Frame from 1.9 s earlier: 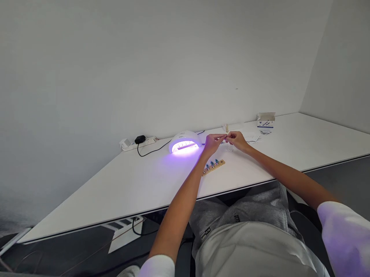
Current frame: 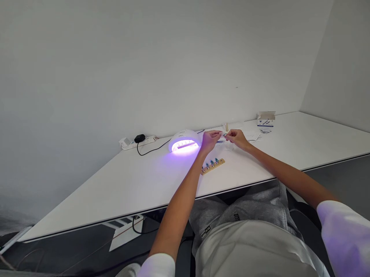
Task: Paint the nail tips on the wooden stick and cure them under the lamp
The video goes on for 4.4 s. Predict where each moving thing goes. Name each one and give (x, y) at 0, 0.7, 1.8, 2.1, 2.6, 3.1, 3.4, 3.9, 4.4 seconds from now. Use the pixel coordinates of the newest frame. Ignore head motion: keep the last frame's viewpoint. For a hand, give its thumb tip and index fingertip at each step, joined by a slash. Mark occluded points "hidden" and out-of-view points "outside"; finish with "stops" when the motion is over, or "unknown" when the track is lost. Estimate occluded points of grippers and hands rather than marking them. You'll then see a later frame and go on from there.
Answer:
teal nail tip on metal stand: (224, 134) (225, 136) (226, 135) (225, 136) (222, 143) (222, 148) (221, 151) (222, 153) (222, 154)
left hand: (225, 133)/(224, 133) (228, 135)/(228, 135) (227, 134)/(228, 134) (222, 131)/(223, 131) (217, 129)/(219, 129) stops
right hand: (224, 137)/(227, 138) (225, 138)/(228, 139) (225, 134)/(229, 137) (223, 136)/(228, 139) (222, 146)/(224, 146) (223, 150)/(222, 149) (220, 153)/(221, 152) (222, 157)/(222, 155) (231, 146)/(226, 147)

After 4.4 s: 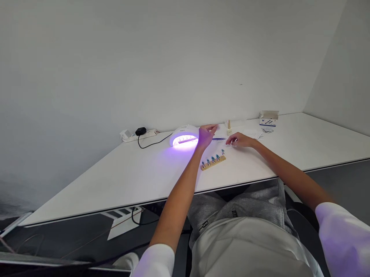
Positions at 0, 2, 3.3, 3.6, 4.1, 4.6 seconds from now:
right hand: (232, 144)/(226, 145) (231, 142)/(232, 145) (230, 144)/(224, 144) (225, 148)/(221, 147) (224, 154)/(220, 154) (219, 164)/(218, 160)

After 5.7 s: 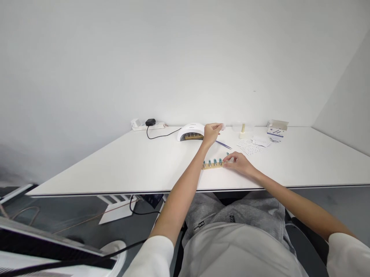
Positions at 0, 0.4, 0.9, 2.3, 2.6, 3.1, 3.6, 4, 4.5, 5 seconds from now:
teal nail tip on metal stand: (220, 162) (221, 160) (221, 160) (230, 135) (229, 136) (231, 136) (231, 135) (232, 134) (232, 133) (230, 136)
small white wipe: (223, 126) (223, 125) (223, 126) (226, 129) (229, 132) stops
left hand: (224, 124)/(225, 125) (223, 124)/(225, 125) (225, 124)/(226, 125) (226, 128)/(229, 129) (230, 131)/(232, 132) stops
right hand: (224, 164)/(223, 162) (219, 163)/(221, 162) (218, 163)/(221, 163) (230, 136)/(231, 136) stops

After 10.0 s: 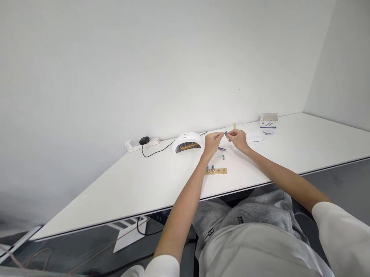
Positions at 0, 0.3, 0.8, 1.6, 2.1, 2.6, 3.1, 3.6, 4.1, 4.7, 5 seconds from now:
teal nail tip on metal stand: (226, 133) (226, 133) (224, 135) (225, 132) (222, 141) (221, 145) (221, 150) stops
small white wipe: (224, 134) (223, 134) (222, 134) (218, 132) (208, 130) stops
left hand: (223, 134)/(227, 133) (223, 134)/(226, 134) (223, 134)/(227, 134) (218, 132)/(220, 132) (208, 129)/(209, 129) stops
right hand: (226, 134)/(227, 136) (226, 134)/(228, 137) (225, 137)/(225, 138) (224, 133)/(225, 133) (220, 144)/(223, 143) (222, 148)/(223, 148) (221, 153)/(221, 152) (223, 156)/(223, 154) (224, 154)/(224, 152) (229, 146)/(227, 145) (226, 163)/(224, 162)

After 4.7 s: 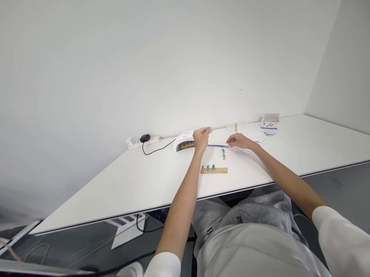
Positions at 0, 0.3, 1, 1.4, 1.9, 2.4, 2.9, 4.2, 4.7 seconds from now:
teal nail tip on metal stand: (213, 167) (213, 167) (213, 167) (215, 169) (215, 168) (215, 168) (216, 168) (221, 135) (223, 136)
small white wipe: (210, 130) (210, 130) (210, 128) (211, 128) (211, 129) (211, 129) (211, 129) (213, 130) (222, 134)
left hand: (210, 128)/(212, 128) (210, 128)/(211, 128) (210, 127)/(212, 127) (210, 127)/(212, 127) (210, 128)/(213, 127) (210, 128)/(213, 128) (210, 128)/(213, 128) (213, 129)/(216, 130) (223, 134)/(226, 134)
right hand: (229, 146)/(227, 145) (226, 163)/(224, 162) (221, 173)/(221, 171) (218, 173)/(219, 170) (216, 171)/(217, 171) (216, 171)/(218, 171) (217, 170)/(218, 170) (222, 136)/(223, 138) (223, 138)/(224, 139)

